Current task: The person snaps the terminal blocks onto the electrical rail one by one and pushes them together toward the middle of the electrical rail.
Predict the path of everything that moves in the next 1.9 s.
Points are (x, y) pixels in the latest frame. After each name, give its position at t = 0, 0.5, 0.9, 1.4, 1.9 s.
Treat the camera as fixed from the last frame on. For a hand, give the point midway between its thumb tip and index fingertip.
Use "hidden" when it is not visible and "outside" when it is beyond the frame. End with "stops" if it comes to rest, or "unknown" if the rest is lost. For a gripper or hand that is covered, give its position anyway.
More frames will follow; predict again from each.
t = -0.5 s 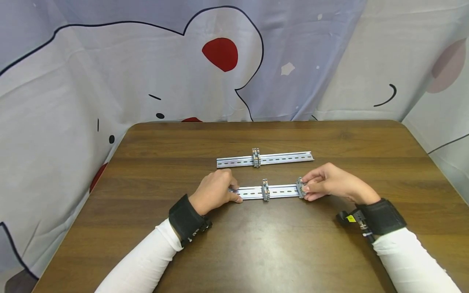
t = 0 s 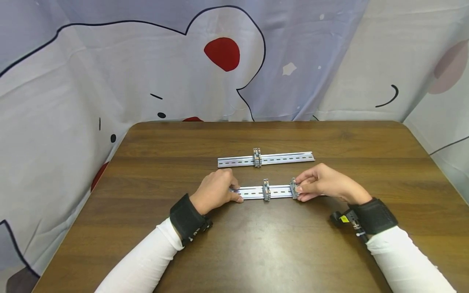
grey terminal block: (294, 189) (283, 189) (277, 189) (272, 190) (270, 190)
right hand: (292, 186) (282, 187) (275, 188) (270, 189) (268, 189)

